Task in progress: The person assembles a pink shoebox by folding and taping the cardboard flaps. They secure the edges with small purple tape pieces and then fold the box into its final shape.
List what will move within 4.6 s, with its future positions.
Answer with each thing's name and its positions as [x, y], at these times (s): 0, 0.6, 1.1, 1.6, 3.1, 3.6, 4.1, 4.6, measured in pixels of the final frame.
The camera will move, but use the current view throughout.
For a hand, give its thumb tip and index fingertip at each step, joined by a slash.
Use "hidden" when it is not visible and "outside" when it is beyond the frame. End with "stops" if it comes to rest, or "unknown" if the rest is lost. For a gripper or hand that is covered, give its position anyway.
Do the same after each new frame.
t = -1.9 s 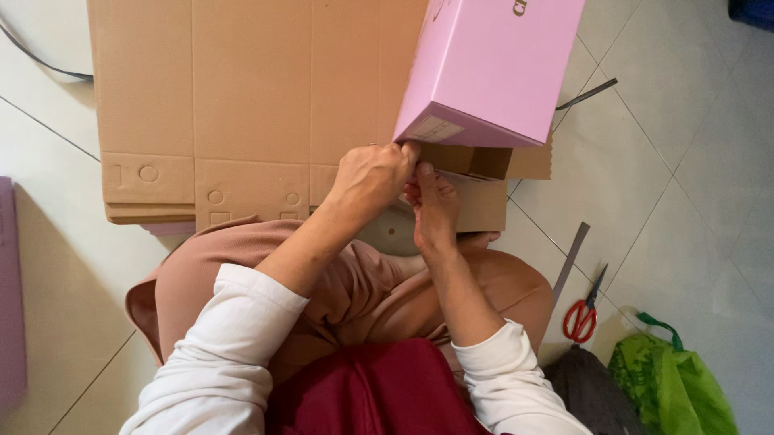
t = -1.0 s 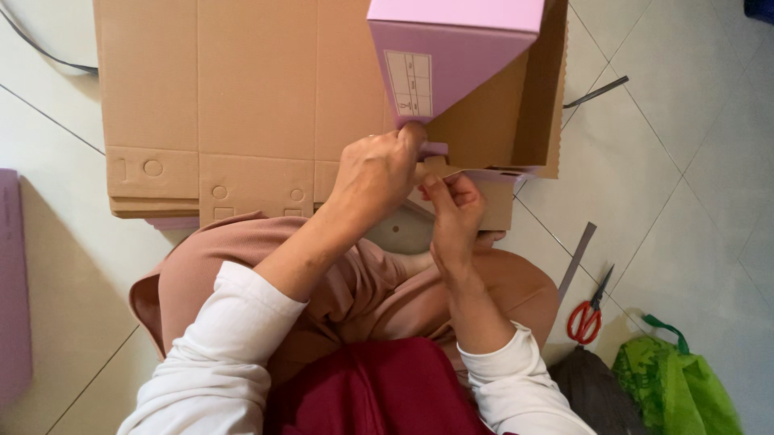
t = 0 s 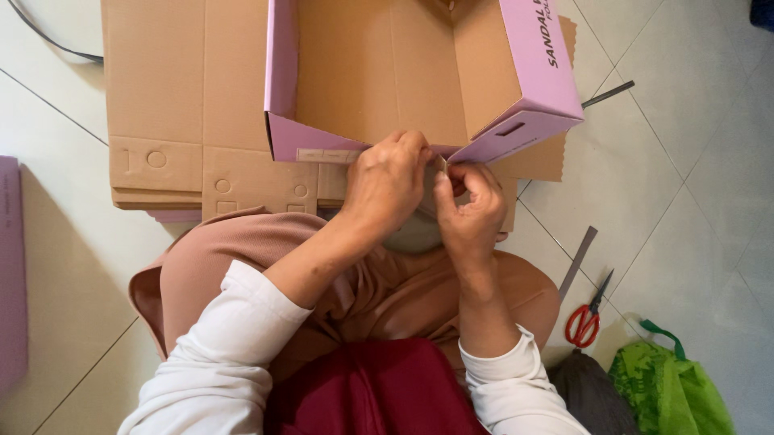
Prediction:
pink shoebox: [417, 73] [418, 77] [419, 75] [419, 78] [433, 85] [432, 77] [425, 82] [418, 82]
left hand: [424, 150]/[418, 154] [428, 152]/[423, 155] [429, 146]/[426, 148] [438, 141]/[437, 142] [462, 151]/[470, 146] [444, 147]/[444, 136] [455, 154]/[448, 141] [443, 147]/[439, 139]
right hand: [442, 174]/[449, 172] [443, 168]/[451, 178] [438, 163]/[443, 163] [441, 161]/[449, 174] [468, 170]/[475, 189] [461, 154]/[466, 163] [458, 154]/[464, 157] [450, 157]/[458, 159]

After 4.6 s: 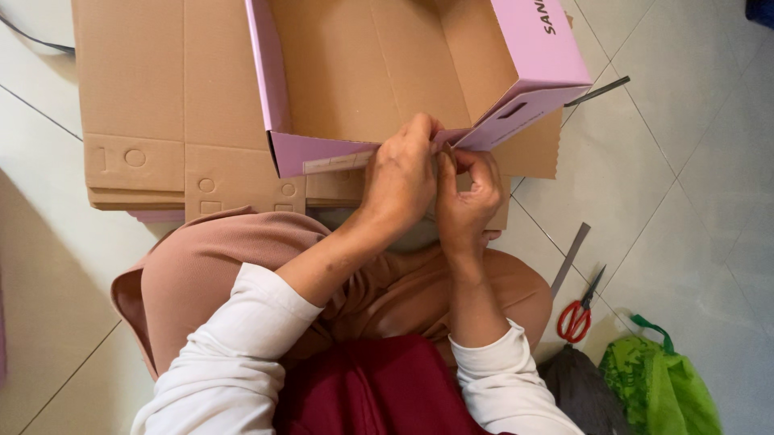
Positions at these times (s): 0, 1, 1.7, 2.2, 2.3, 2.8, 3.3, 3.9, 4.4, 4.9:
pink shoebox: [411, 75] [384, 76] [429, 74] [539, 148] [540, 147] [538, 149] [536, 152] [536, 153] [535, 152] [509, 108]
left hand: [437, 142]/[433, 134] [432, 152]/[436, 136] [423, 152]/[426, 149] [407, 172]/[413, 174] [402, 181]/[423, 186] [416, 169]/[379, 104] [394, 152]/[377, 139] [397, 143]/[388, 134] [395, 139]/[387, 131] [350, 92]/[341, 76]
right hand: [443, 152]/[451, 155] [437, 155]/[439, 154] [433, 194]/[431, 179] [423, 154]/[420, 146] [423, 153]/[421, 144] [407, 142]/[410, 133] [410, 138]/[413, 127] [411, 135]/[411, 128] [407, 130]/[410, 116] [422, 170]/[427, 145]

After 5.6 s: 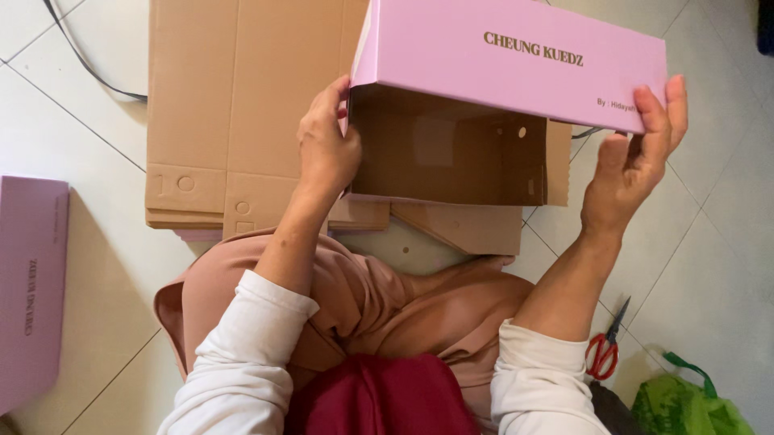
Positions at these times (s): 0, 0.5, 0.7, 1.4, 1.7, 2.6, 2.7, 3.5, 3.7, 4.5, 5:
pink shoebox: [496, 97] [471, 145] [462, 138] [449, 128] [448, 125] [449, 104] [448, 102] [469, 89] [466, 66] outside outside
left hand: [348, 116]/[346, 69] [353, 108]/[344, 73] [343, 106]/[345, 70] [382, 140]/[340, 68] [386, 136]/[331, 84] [386, 142]/[346, 88] [384, 143]/[359, 88] [413, 101]/[368, 57] [390, 108]/[336, 43] outside outside
right hand: [614, 136]/[639, 92] [546, 200]/[622, 134] [529, 196]/[587, 140] [500, 179]/[558, 147] [497, 178]/[554, 147] [485, 156]/[526, 122] [482, 153]/[525, 118] [544, 121]/[565, 104] [542, 118]/[561, 95] [527, 139]/[527, 121] [458, 190]/[472, 141]

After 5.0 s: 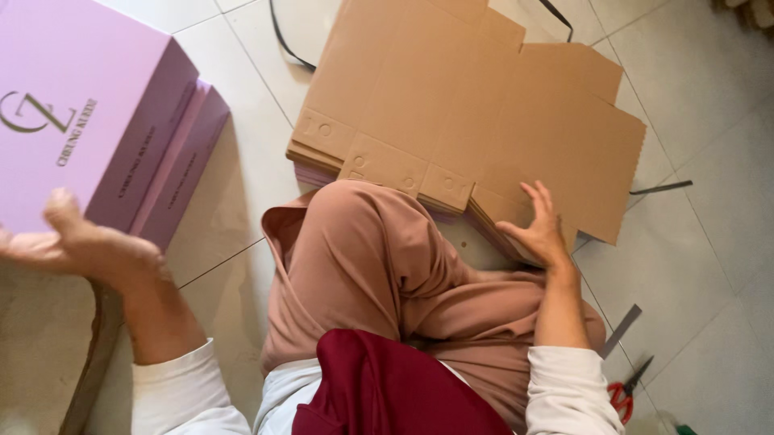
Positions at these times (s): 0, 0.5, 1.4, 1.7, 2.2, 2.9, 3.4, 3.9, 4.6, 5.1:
flat cardboard shoebox blank: [469, 111] [447, 127] [421, 139] [419, 140] [423, 137] [419, 139] [422, 137] [423, 140] [428, 136] [430, 134]
left hand: [82, 189]/outside [450, 232]/[472, 184] [463, 205]/[460, 194] [455, 203]/[460, 175] [457, 203]/[462, 189] [455, 205]/[461, 197] [458, 209]/[461, 205] [416, 251]/[464, 190] [431, 202]/[433, 198] [432, 180]/[428, 145]
right hand: [499, 227]/[523, 187] [473, 246]/[486, 188] [528, 223]/[561, 195] [504, 220]/[552, 187] [499, 219]/[518, 190] [514, 217]/[522, 196] [522, 229]/[519, 218] [512, 224]/[523, 223] [524, 219]/[531, 223] [524, 207]/[525, 200]

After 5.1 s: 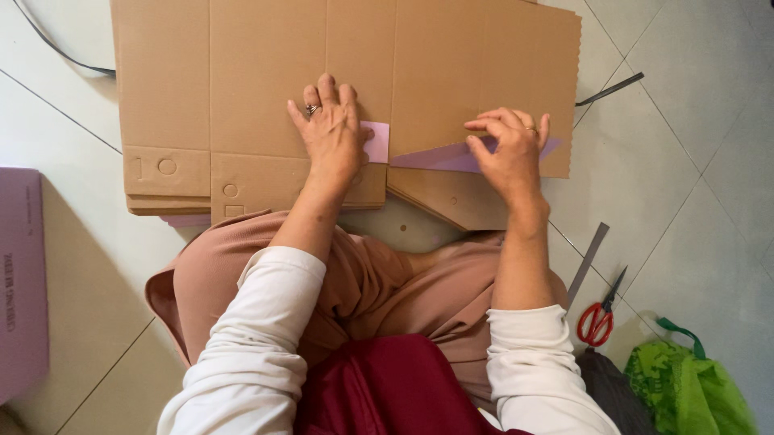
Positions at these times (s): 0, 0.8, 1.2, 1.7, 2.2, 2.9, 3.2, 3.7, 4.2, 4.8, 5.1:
flat cardboard shoebox blank: [351, 77] [351, 77] [352, 75] [402, 58] [410, 82] [420, 83] [416, 74] [417, 71] [420, 69] stops
left hand: [367, 135]/[348, 97] [348, 128]/[350, 114] [356, 159]/[359, 112] [319, 175]/[363, 105] [340, 145]/[331, 127] [352, 123]/[302, 41] [353, 104]/[284, 35] [269, 121]/[205, 95] [282, 125]/[222, 107] [253, 97]/[236, 48] [253, 83]/[264, 71]
right hand: [471, 139]/[470, 130] [365, 185]/[365, 169] [377, 149]/[381, 136] [452, 109]/[462, 101] [443, 188]/[437, 176] [391, 153]/[416, 141] [404, 147]/[424, 136] [398, 172]/[382, 162] [397, 178]/[394, 168] [415, 186]/[418, 185] [420, 186]/[424, 179]

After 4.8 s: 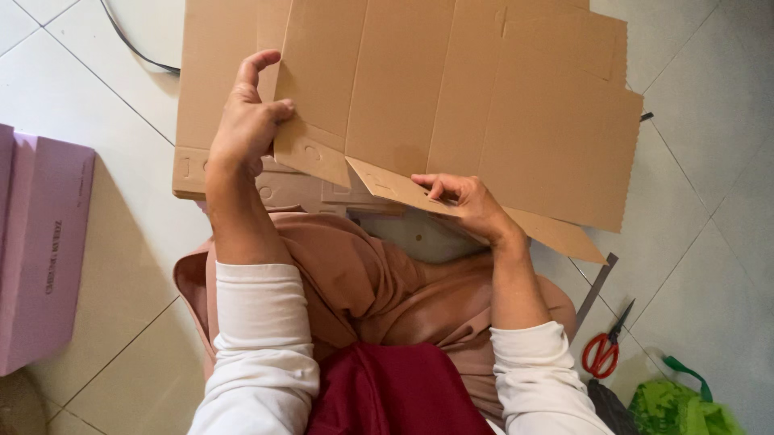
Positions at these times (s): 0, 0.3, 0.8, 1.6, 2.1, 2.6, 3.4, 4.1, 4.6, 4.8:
flat cardboard shoebox blank: [447, 91] [447, 89] [470, 85] [482, 106] [489, 105] [486, 83] [474, 78] [477, 83] [483, 82] [484, 82]
left hand: [287, 106]/[278, 60] [289, 93]/[301, 83] [352, 143]/[324, 100] [366, 145]/[361, 137] [374, 147]/[358, 136] [388, 155]/[369, 152] [381, 165]/[372, 162] [400, 171]/[388, 168] [396, 162]/[390, 160] [409, 157]/[400, 160]
right hand: [429, 204]/[433, 203] [434, 204]/[439, 197] [465, 178]/[458, 166] [413, 190]/[405, 170] [416, 166]/[423, 161] [443, 157]/[464, 135] [442, 156]/[447, 158] [408, 182]/[401, 183] [428, 178]/[417, 183] [421, 184]/[416, 189]

